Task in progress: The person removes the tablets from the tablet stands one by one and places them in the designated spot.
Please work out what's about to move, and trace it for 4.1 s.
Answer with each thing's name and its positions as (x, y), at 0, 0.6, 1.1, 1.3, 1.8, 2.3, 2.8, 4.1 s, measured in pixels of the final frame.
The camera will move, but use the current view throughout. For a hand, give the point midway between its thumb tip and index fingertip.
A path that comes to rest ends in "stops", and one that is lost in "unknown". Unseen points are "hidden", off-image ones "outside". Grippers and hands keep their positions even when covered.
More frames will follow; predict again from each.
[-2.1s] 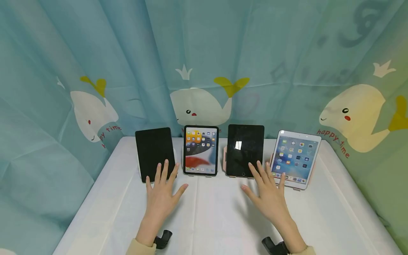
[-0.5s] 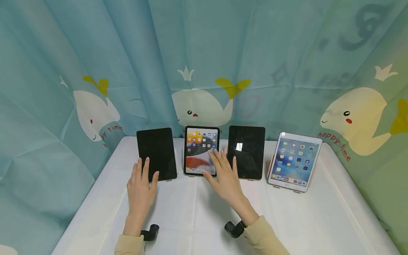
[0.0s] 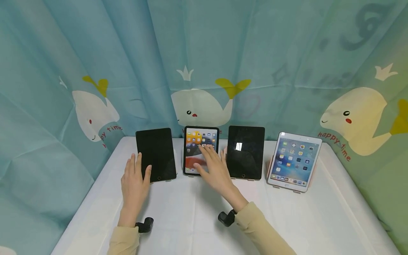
left hand: (144, 161) (139, 154) (136, 148) (135, 147) (134, 143) (133, 140) stops
right hand: (196, 156) (185, 149) (176, 145) (174, 143) (170, 138) stops

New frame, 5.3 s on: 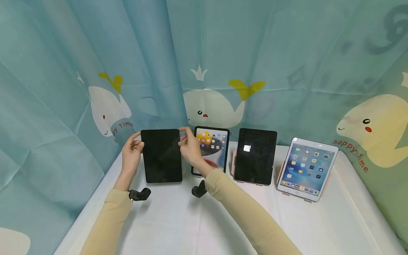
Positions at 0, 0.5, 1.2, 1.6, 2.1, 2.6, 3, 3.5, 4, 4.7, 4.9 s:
black tablet with dark screen: (162, 156) (159, 162) (155, 173) (153, 182) (154, 192) (153, 199) (153, 205) (153, 209) (153, 212) (156, 215) (155, 216)
left hand: (140, 137) (137, 141) (134, 150) (133, 158) (134, 168) (136, 174) (137, 180) (138, 183) (138, 186) stops
right hand: (179, 136) (176, 142) (174, 151) (173, 159) (173, 168) (174, 175) (174, 181) (173, 185) (173, 188) (175, 192) (175, 191)

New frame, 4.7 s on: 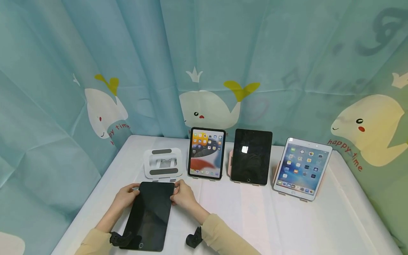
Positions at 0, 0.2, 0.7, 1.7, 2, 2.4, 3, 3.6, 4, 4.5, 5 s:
black tablet with dark screen: (150, 215) (150, 215) (149, 216) (150, 216) (163, 218) stops
left hand: (138, 189) (137, 190) (138, 191) (140, 190) (143, 187) (154, 182) (169, 173) (178, 161) (183, 153) (185, 147) (187, 139)
right hand: (172, 193) (172, 193) (172, 193) (173, 192) (177, 189) (186, 183) (200, 171) (214, 162) (220, 154) (225, 147) (225, 141)

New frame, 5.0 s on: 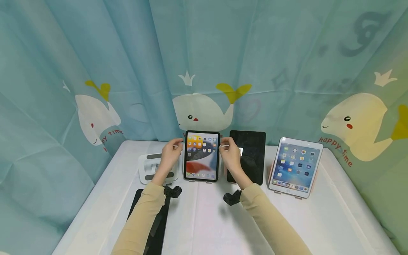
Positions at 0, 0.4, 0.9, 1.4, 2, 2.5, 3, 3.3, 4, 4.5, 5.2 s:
black-framed tablet with colorful home screen: (201, 156) (201, 156) (201, 156) (201, 156) (201, 156) (201, 157) (200, 159) (199, 161) (199, 173) (197, 183) (197, 199)
left hand: (182, 142) (184, 139) (185, 137) (185, 138) (185, 138) (183, 139) (182, 141) (181, 143) (180, 153) (177, 162) (177, 175)
right hand: (220, 143) (220, 138) (219, 137) (219, 136) (219, 136) (219, 137) (218, 139) (218, 140) (218, 149) (216, 159) (217, 172)

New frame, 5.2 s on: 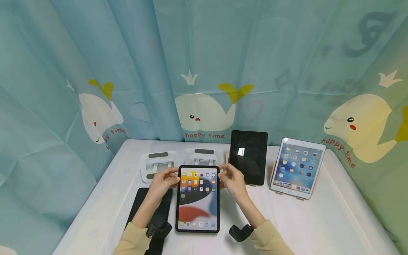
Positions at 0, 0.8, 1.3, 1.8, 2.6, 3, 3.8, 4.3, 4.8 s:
black-framed tablet with colorful home screen: (198, 198) (198, 208) (197, 211) (198, 214) (198, 215) stops
left hand: (178, 175) (179, 184) (179, 188) (180, 190) (182, 191) (181, 192) (181, 190) (182, 189) (189, 188)
right hand: (218, 172) (217, 182) (217, 186) (218, 187) (217, 189) (217, 190) (217, 190) (220, 189) (227, 187)

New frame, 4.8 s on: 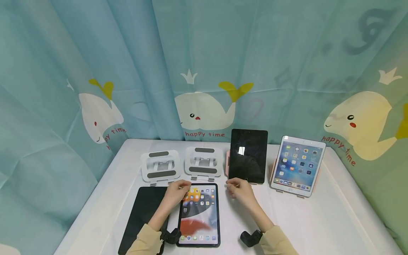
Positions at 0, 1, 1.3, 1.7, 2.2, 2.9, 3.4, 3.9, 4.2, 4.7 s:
left hand: (190, 187) (205, 177) (209, 172) (214, 168) (220, 160) (226, 151) (228, 142) (230, 137) (232, 135) (233, 135)
right hand: (227, 186) (247, 178) (254, 173) (259, 166) (262, 156) (266, 144) (268, 139) (268, 136) stops

